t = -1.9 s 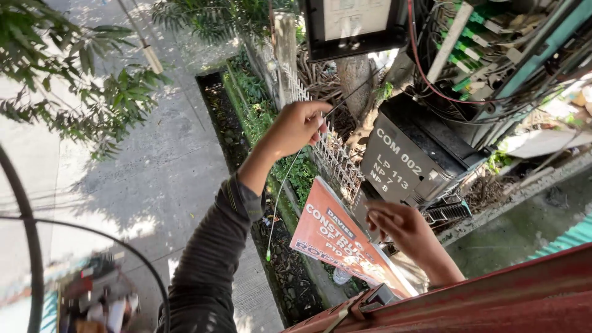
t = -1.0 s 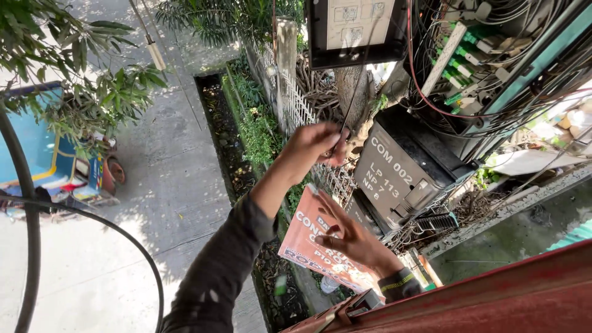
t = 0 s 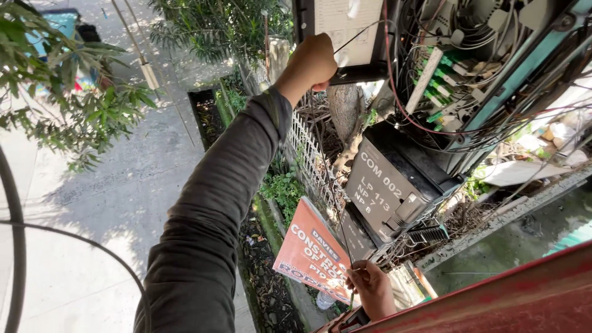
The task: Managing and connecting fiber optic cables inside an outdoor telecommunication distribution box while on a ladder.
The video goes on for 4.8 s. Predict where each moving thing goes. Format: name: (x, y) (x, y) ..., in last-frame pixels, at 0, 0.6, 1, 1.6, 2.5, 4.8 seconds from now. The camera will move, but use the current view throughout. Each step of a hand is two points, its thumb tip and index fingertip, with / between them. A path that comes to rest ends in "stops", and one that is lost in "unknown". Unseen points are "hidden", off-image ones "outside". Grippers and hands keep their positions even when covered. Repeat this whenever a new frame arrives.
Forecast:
thin fiber optic cable with green connector: (335, 190) (302, 179) (341, 141) (402, 158) (398, 149) (419, 155)
left hand: (331, 57)/(331, 57) (337, 24)/(338, 14) outside outside unknown
right hand: (352, 270)/(349, 270) (348, 218)/(342, 215) (382, 211)/(375, 210) (407, 230)/(396, 230) (383, 166)/(373, 171) (390, 168)/(382, 169)

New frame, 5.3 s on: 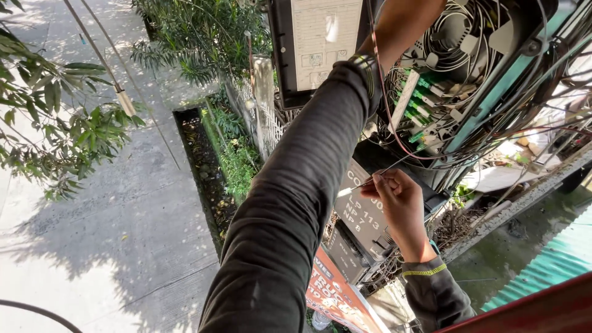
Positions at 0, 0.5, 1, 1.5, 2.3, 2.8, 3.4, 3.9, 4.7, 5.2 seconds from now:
thin fiber optic cable with green connector: (393, 166) (388, 166) (392, 166) (393, 168) (366, 172) (366, 121) (372, 103) (368, 102) (446, 47) (409, 71)
right hand: (377, 176)/(370, 178) (375, 177)/(368, 180) (374, 179)/(367, 181) (374, 182)/(368, 184) (347, 184)/(345, 180) (438, 153)/(431, 139) (500, 84)/(525, 40) (474, 99)/(481, 98) (477, 101)/(477, 100) (467, 119)/(463, 121)

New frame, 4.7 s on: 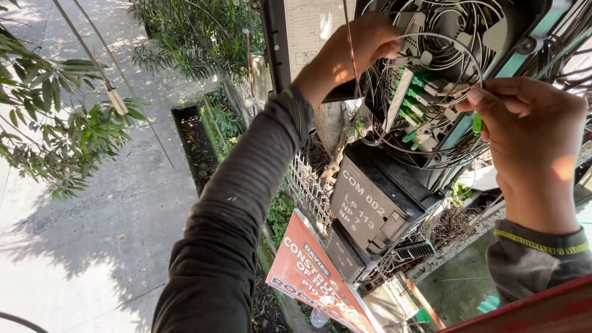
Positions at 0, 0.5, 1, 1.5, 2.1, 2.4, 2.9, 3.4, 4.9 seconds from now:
thin fiber optic cable with green connector: (444, 38) (406, 61) (392, 77) (380, 78) (374, 84) (367, 97) (392, 98) (370, 103) (363, 126)
left hand: (397, 51)/(395, 46) (346, 129)/(346, 128) (410, 169)/(405, 165) (404, 172)/(400, 172) (359, 214)/(356, 216) (336, 222)/(335, 223) (368, 174)/(370, 160) (379, 190)/(354, 163) (348, 213)/(342, 213)
right hand: (471, 90)/(471, 90) (462, 109)/(458, 112) (424, 133)/(423, 132) (424, 135)/(423, 135) (419, 143)/(415, 146) (415, 150)/(411, 151) (459, 149)/(439, 137) (391, 174)/(387, 162) (454, 120)/(449, 121)

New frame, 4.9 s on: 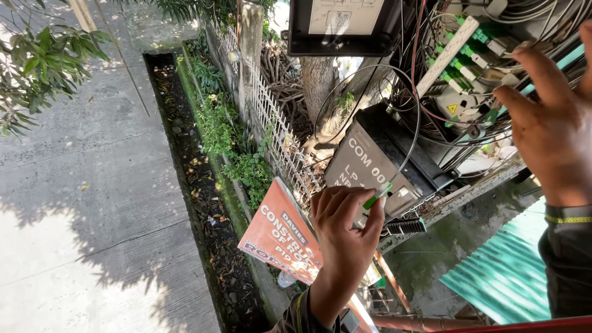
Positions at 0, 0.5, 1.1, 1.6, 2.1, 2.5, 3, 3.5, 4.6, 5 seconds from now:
thin fiber optic cable with green connector: (414, 93) (413, 91) (411, 100) (405, 92) (401, 89) (398, 89) (399, 89) (399, 96) (412, 94) (406, 91)
left hand: (379, 197)/(372, 195) (378, 197)/(370, 196) (376, 198)/(371, 196) (376, 196)/(368, 193) (374, 200)/(365, 195) (376, 202)/(368, 198) (375, 202)/(367, 196) (378, 207)/(369, 200) (389, 207)/(379, 202) (385, 208)/(375, 203)
right hand: (514, 98)/(508, 99) (482, 116)/(491, 98) (450, 98)/(486, 100) (486, 98)/(490, 99) (493, 99)/(497, 99) (489, 95)/(493, 96) (489, 91)/(491, 100) (490, 76)/(473, 60) (488, 66)/(477, 38) (489, 79)/(481, 79)

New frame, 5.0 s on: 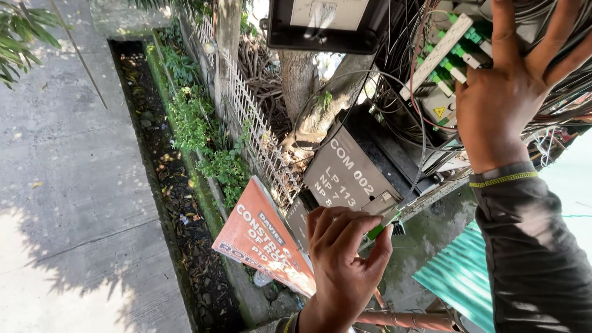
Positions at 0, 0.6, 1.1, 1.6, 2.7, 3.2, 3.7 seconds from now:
left hand: (387, 226)/(377, 221) (384, 225)/(373, 219) (382, 223)/(372, 217) (380, 219)/(371, 214) (378, 217)/(370, 214) (376, 219)/(368, 216) (381, 223)/(373, 217)
right hand: (489, 87)/(481, 86) (491, 95)/(491, 98) (505, 115)/(503, 103) (458, 142)/(465, 122) (458, 144)/(472, 118) (466, 140)/(481, 101) (484, 121)/(479, 98)

